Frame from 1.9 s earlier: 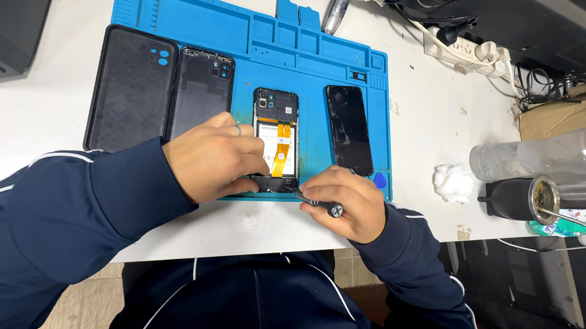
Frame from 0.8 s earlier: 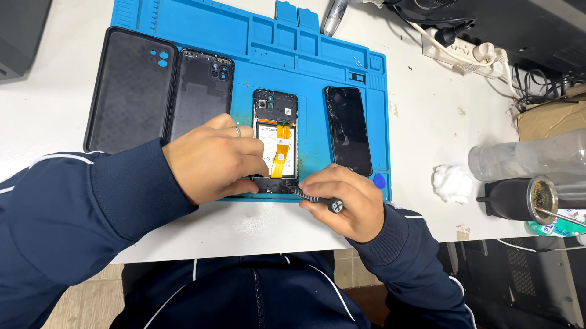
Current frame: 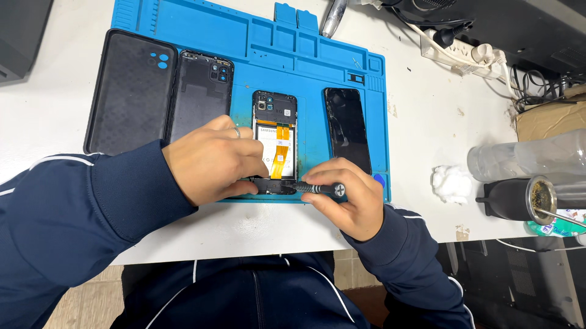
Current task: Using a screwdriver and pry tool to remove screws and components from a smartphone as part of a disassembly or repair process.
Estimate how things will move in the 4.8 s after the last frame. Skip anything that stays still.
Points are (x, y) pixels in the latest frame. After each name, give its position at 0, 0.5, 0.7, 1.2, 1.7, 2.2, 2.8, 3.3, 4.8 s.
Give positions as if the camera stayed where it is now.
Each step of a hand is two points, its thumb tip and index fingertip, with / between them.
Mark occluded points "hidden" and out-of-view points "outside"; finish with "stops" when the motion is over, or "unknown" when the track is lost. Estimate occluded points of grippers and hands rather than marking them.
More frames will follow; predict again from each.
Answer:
precision screwdriver: (317, 188) (317, 188) (317, 188) (323, 166) (320, 175) (304, 229) (325, 199) (295, 185) (260, 215)
left hand: (255, 186)/(261, 174) (255, 186)/(260, 173) (254, 186)/(260, 174) (253, 188)/(262, 174) (253, 187)/(261, 174) (253, 187)/(262, 174) (251, 187)/(260, 174) (247, 178)/(255, 168) (260, 176)/(247, 179)
right hand: (306, 191)/(307, 181) (305, 190)/(306, 180) (304, 190)/(306, 180) (312, 174)/(312, 165) (309, 180)/(313, 170) (290, 215)/(288, 212) (313, 200)/(314, 191) (288, 190)/(288, 178) (263, 240)/(266, 238)

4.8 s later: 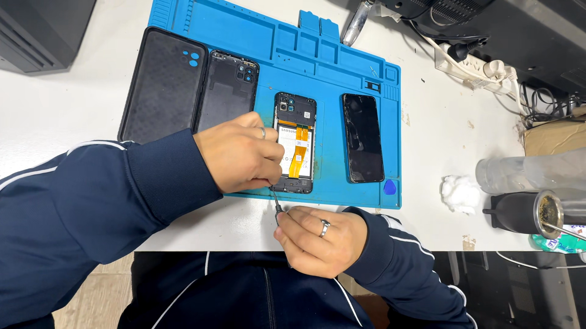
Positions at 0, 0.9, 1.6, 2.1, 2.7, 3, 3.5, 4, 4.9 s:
precision screwdriver: (279, 211) (281, 212) (302, 215) (325, 224) (327, 222) (333, 223) (347, 222) (347, 221) (334, 210)
left hand: (276, 175)/(264, 177) (278, 173)/(263, 178) (280, 173)/(266, 186) (274, 174)/(273, 187) (273, 180)/(267, 179) (268, 149)/(267, 147) (278, 51)/(281, 58) (270, 46)/(277, 56) (267, 171)/(264, 166)
right hand: (281, 235)/(284, 234) (282, 235)/(287, 235) (296, 230)/(309, 231) (311, 221)/(327, 219) (317, 218)/(325, 220) (320, 219)/(331, 219) (330, 220)/(350, 216) (328, 217)/(351, 214) (322, 211)/(328, 197)

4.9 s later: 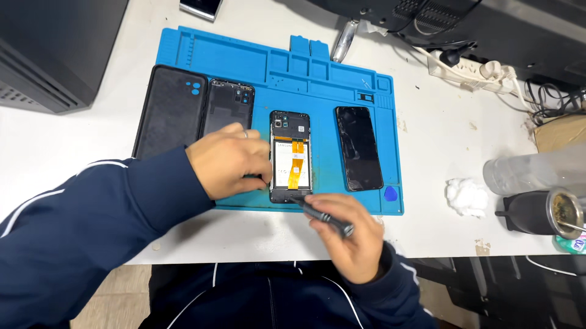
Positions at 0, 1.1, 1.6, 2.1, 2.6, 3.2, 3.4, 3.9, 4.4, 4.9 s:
precision screwdriver: (324, 218) (299, 172) (303, 165) (305, 167) (339, 166) (384, 189) (386, 192) (387, 197) stops
left hand: (266, 184)/(263, 180) (269, 186)/(261, 183) (271, 188)/(263, 184) (271, 187)/(267, 184) (281, 194)/(277, 191) (287, 175)/(277, 173) (286, 145)/(281, 142) (288, 192)/(278, 192) (280, 95)/(278, 101) (286, 71)/(286, 75)
right hand: (314, 219)/(318, 206) (293, 177)/(292, 169) (300, 163)/(298, 159) (302, 165)/(300, 161) (337, 166)/(333, 161) (386, 188)/(381, 179) (387, 192)/(382, 184) (386, 195)/(381, 187) stops

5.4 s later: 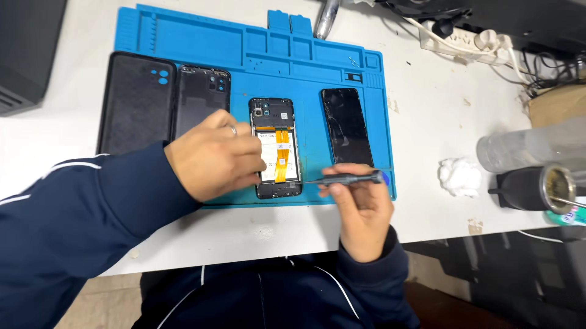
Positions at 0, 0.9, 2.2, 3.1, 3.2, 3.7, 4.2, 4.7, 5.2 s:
precision screwdriver: (348, 179) (307, 201) (310, 162) (311, 167) (315, 164) (339, 192) (340, 192) (333, 200) (335, 201)
left hand: (261, 177)/(259, 165) (262, 197)/(258, 179) (262, 194)/(260, 181) (265, 188)/(257, 181) (265, 187)/(257, 180) (267, 186)/(259, 185) (263, 191)/(261, 179) (268, 189)/(262, 173) (280, 185)/(274, 182)
right hand: (337, 184)/(342, 170) (293, 198)/(294, 188) (304, 169)/(299, 158) (302, 172)/(300, 163) (305, 172)/(300, 162) (327, 193)/(331, 183) (332, 192)/(339, 186) (319, 199)/(329, 193) (322, 201)/(332, 196)

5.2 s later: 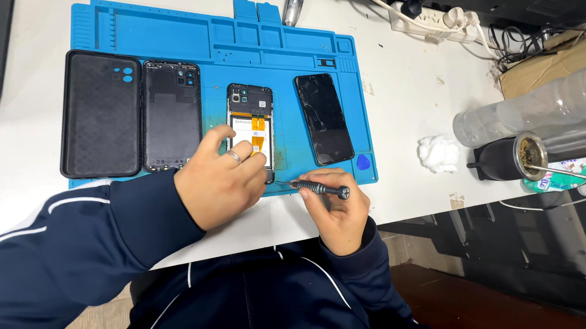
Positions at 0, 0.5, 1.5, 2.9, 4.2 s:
precision screwdriver: (317, 187) (317, 187) (319, 185) (291, 151) (279, 147)
left hand: (262, 177)/(255, 174) (265, 176)/(256, 173) (268, 174)/(266, 169) (243, 179)/(234, 179) (242, 186)/(245, 181)
right hand: (304, 188)/(314, 182) (301, 186)/(312, 182) (305, 184)/(316, 179) (281, 157)/(281, 145) (269, 156)/(271, 144)

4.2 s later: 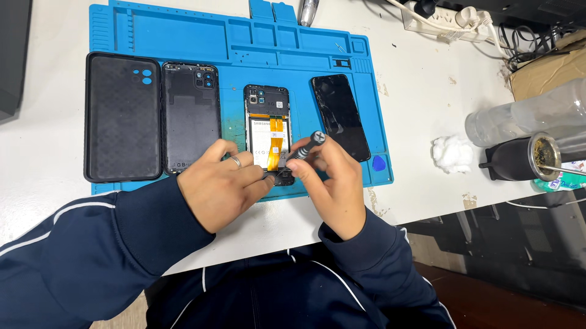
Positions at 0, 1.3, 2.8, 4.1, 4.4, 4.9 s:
precision screwdriver: (303, 151) (304, 150) (316, 188) (301, 130) (294, 128) (290, 127)
left hand: (262, 189)/(264, 184) (254, 202)/(255, 196) (244, 176)/(240, 159) (264, 183)/(257, 176) (264, 182)/(259, 172) (263, 183)/(259, 170)
right hand: (293, 160)/(294, 148) (295, 162)/(296, 138) (317, 178)/(306, 166) (297, 129)/(289, 126) (294, 122)/(286, 123) (289, 121)/(283, 128)

